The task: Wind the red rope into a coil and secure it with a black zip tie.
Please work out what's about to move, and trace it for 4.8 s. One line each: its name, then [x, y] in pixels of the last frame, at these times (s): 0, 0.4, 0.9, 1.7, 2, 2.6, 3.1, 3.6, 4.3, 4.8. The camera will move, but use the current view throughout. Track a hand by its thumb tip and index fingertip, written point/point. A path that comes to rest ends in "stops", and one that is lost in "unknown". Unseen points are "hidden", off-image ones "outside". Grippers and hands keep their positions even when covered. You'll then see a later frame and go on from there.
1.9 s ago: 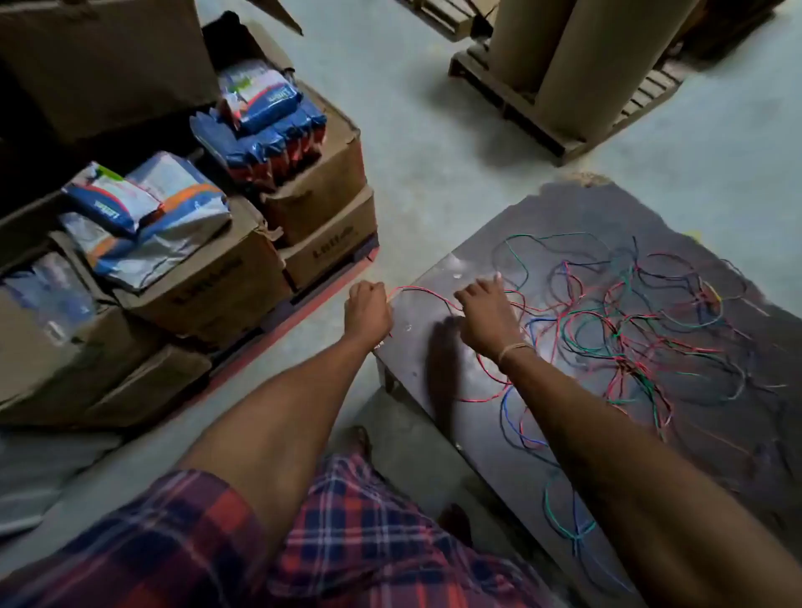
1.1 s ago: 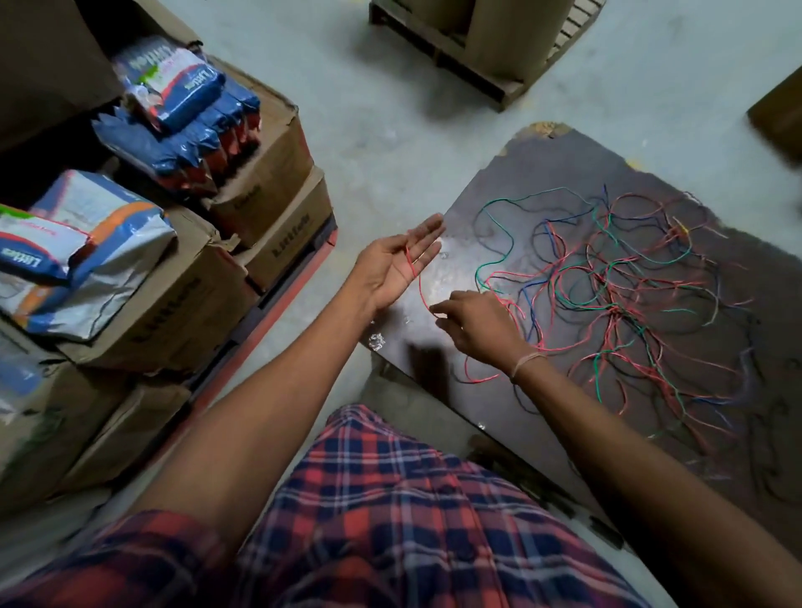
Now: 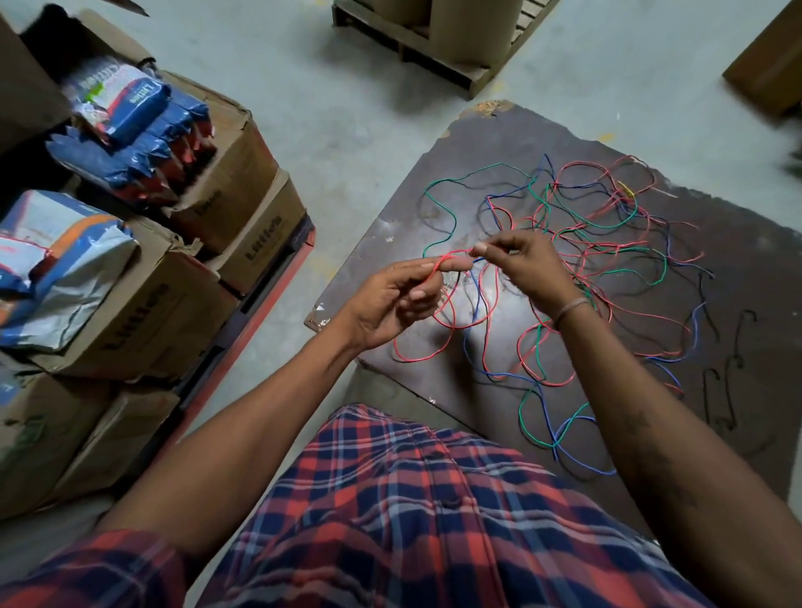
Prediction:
red rope: [445, 263] [425, 266] [459, 264] [428, 238] [453, 261] [434, 257] [425, 262] [462, 286] [412, 250] [413, 248]
left hand: [434, 272]/[463, 269] [432, 243]/[439, 250] [446, 272]/[471, 261] [437, 238]/[444, 254] [446, 269]/[466, 259] [429, 253]/[458, 251] [424, 267]/[432, 272] [455, 285]/[474, 292] [401, 230]/[419, 216] [433, 267]/[430, 247]
right hand: [477, 247]/[474, 255] [437, 330]/[445, 349] [504, 228]/[501, 245] [465, 323]/[472, 328] [506, 237]/[511, 247] [453, 285]/[444, 302] [459, 342]/[464, 347] [488, 250]/[493, 257] [449, 295]/[451, 297] [460, 299]/[474, 308]

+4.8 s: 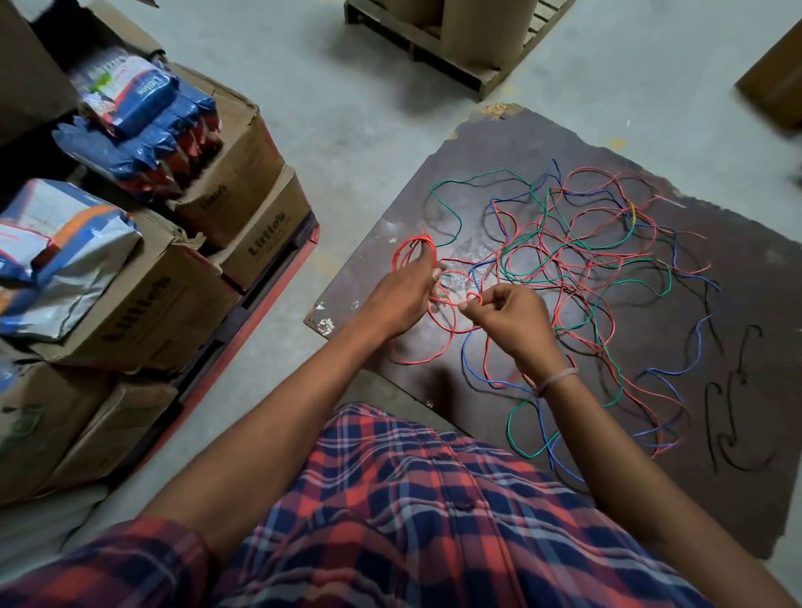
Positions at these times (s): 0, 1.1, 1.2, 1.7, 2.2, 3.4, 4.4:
red rope: [415, 251] [423, 255] [410, 257] [434, 260] [462, 280] [429, 234] [444, 235]
left hand: [435, 270]/[432, 250] [419, 262]/[441, 268] [413, 247]/[436, 248] [443, 269]/[437, 289] [462, 269]/[478, 286] [382, 199]/[463, 233] [391, 187]/[481, 236]
right hand: [461, 304]/[475, 314] [447, 286]/[444, 296] [431, 317]/[427, 325] [518, 272]/[532, 282] [474, 271]/[474, 290] [449, 294]/[456, 322] [475, 241]/[482, 280]

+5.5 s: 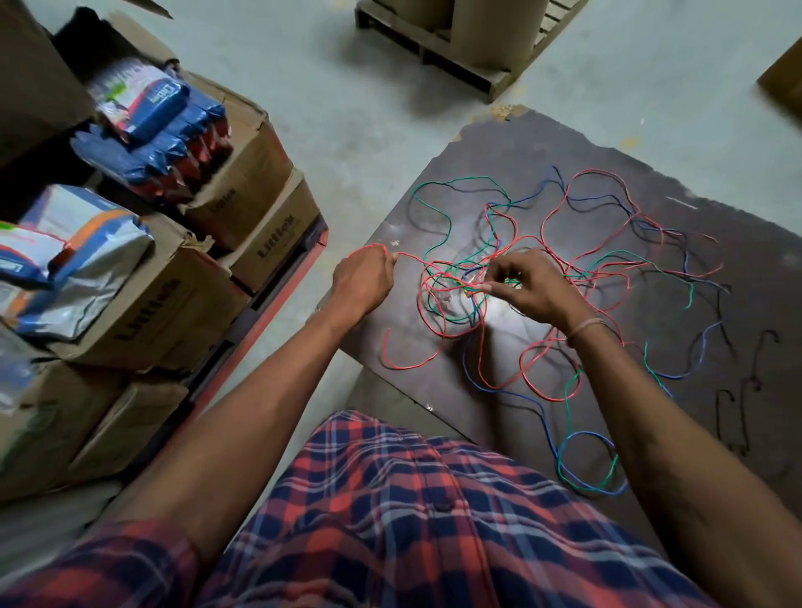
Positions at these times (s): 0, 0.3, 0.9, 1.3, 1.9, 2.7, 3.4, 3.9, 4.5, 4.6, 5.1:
red rope: [380, 251] [385, 246] [356, 232] [354, 228] [381, 248] [370, 216] [384, 251] [335, 256] [338, 248] [349, 252] [382, 258]
green rope: [470, 278] [472, 282] [482, 292] [490, 294] [479, 293] [504, 304] [504, 304] [492, 287] [504, 283] [502, 274] [513, 299]
left hand: [392, 250]/[378, 265] [382, 238]/[373, 254] [360, 226]/[356, 247] [342, 217]/[356, 225] [370, 233]/[384, 246] [352, 191]/[386, 185] [384, 249]/[381, 278] [325, 239]/[332, 249] [322, 229]/[325, 238] [337, 231]/[346, 244] [373, 237]/[384, 263]
right hand: [477, 286]/[491, 289] [484, 297]/[499, 296] [502, 307]/[507, 295] [507, 300]/[514, 319] [512, 286]/[510, 280] [392, 302]/[399, 327] [474, 263]/[482, 263] [486, 300]/[483, 291] [509, 300]/[503, 297] [498, 301]/[491, 294] [484, 197]/[468, 209]

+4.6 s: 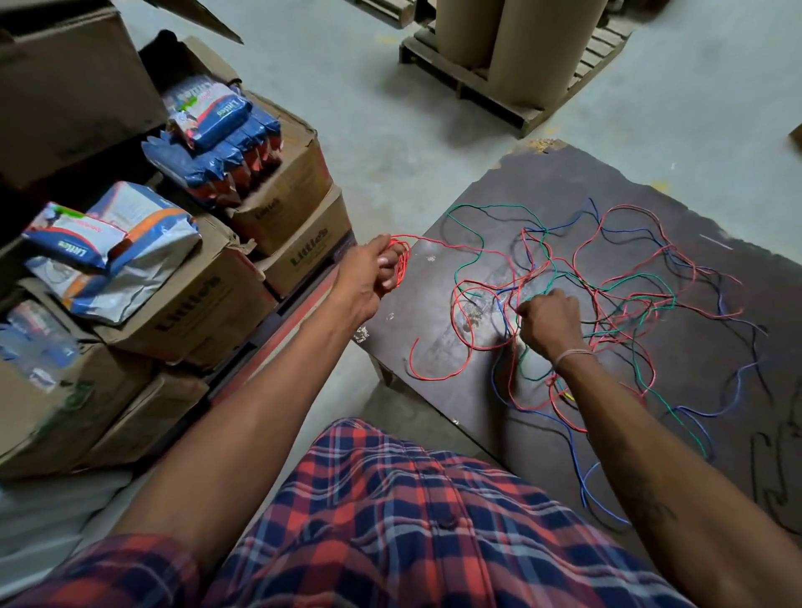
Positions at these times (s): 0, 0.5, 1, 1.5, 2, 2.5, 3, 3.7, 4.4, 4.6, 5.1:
red rope: [397, 259] [428, 267] [438, 264] [432, 252] [410, 242] [473, 296] [447, 227] [487, 279] [468, 272] [461, 270] [433, 250]
green rope: [545, 291] [577, 303] stops
left hand: [387, 239]/[396, 251] [422, 247]/[431, 271] [431, 248]/[439, 273] [426, 223]/[449, 221] [437, 242]/[431, 257] [476, 272]/[490, 306] [472, 234]/[471, 245] [486, 253]/[513, 281] [503, 312]/[472, 293] [487, 282]/[461, 287] [425, 227]/[451, 248]
right hand: [532, 320]/[525, 314] [534, 216]/[513, 228] [479, 295]/[480, 284] [455, 323]/[458, 309] [481, 281]/[474, 278] [501, 269]/[499, 285] [491, 326]/[488, 325] [516, 294]/[527, 310] [540, 319]/[533, 315] [536, 315]/[537, 318] [561, 367]/[560, 366]

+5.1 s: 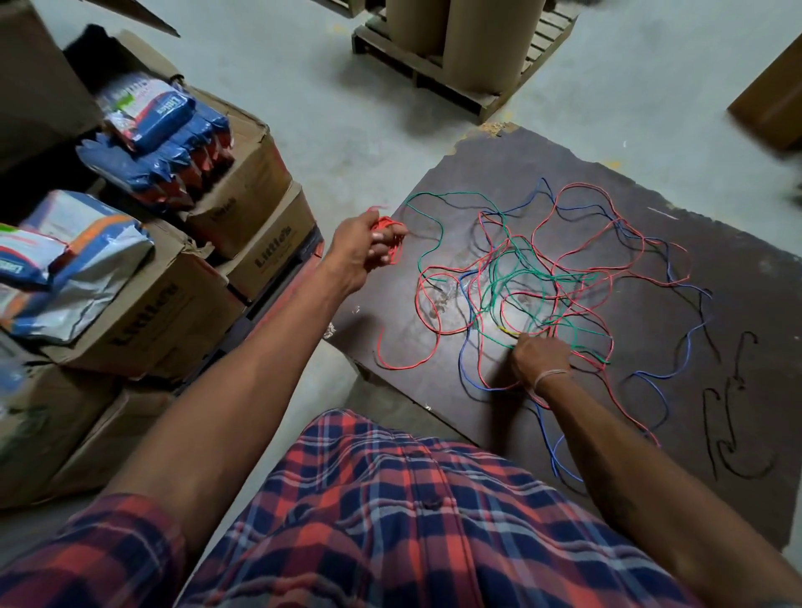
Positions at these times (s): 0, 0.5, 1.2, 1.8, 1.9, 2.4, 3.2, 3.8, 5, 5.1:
red rope: [390, 238] [411, 259] [432, 268] [419, 242] [423, 243] [438, 248] [500, 271] [579, 296] [656, 347] [656, 348]
black zip tie: [706, 430] [706, 430] [706, 430] [706, 430] [706, 430] [706, 430] [706, 430] [706, 430] [718, 408] [712, 408]
left hand: [379, 216]/[407, 235] [411, 234]/[426, 271] [430, 234]/[451, 278] [432, 231]/[430, 258] [436, 232]/[431, 259] [440, 219]/[449, 262] [505, 234]/[500, 267] [580, 260]/[581, 286] [659, 322]/[655, 324] [659, 324]/[656, 324]
right hand: [525, 344]/[525, 344] [478, 306]/[488, 298] [464, 269]/[469, 277] [434, 276]/[441, 275] [436, 270]/[447, 268] [454, 238]/[460, 236] [508, 290]/[527, 259] [596, 306]/[607, 279] [723, 422]/[722, 422] [717, 422]/[718, 424]

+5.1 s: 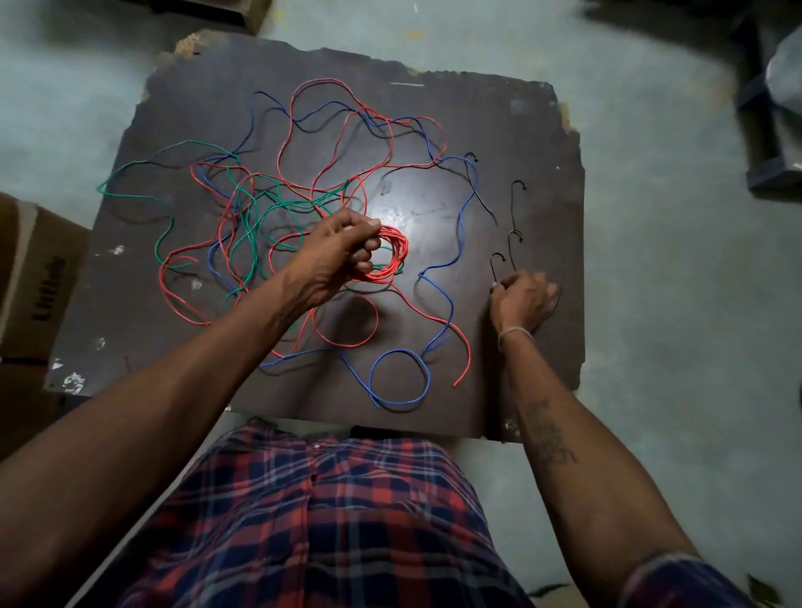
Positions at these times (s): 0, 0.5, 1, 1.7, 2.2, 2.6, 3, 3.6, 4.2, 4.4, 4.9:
red rope: [383, 253] [350, 256] [284, 260] [201, 269] [166, 265] [150, 270] [87, 293] [69, 311] [67, 313] [67, 314] [74, 310]
black zip tie: [494, 273] [442, 236] [278, 265] [193, 249] [146, 254] [110, 235] [51, 260] [18, 282] stops
left hand: [377, 226]/[370, 229] [340, 231]/[332, 239] [279, 232]/[260, 239] [212, 230]/[196, 239] [159, 238]/[157, 239] [137, 234]/[137, 240] [74, 254]/[61, 262] [44, 276]/[46, 278] [45, 278]/[48, 283] [44, 277]/[48, 282] [47, 275]/[54, 279]
right hand: [500, 285]/[504, 286] [456, 253]/[455, 254] [302, 254]/[298, 252] [218, 241]/[226, 255] [164, 255]/[145, 237] [106, 206]/[148, 178] [79, 252]/[84, 249] [33, 281]/[41, 293] [39, 281]/[44, 292] stops

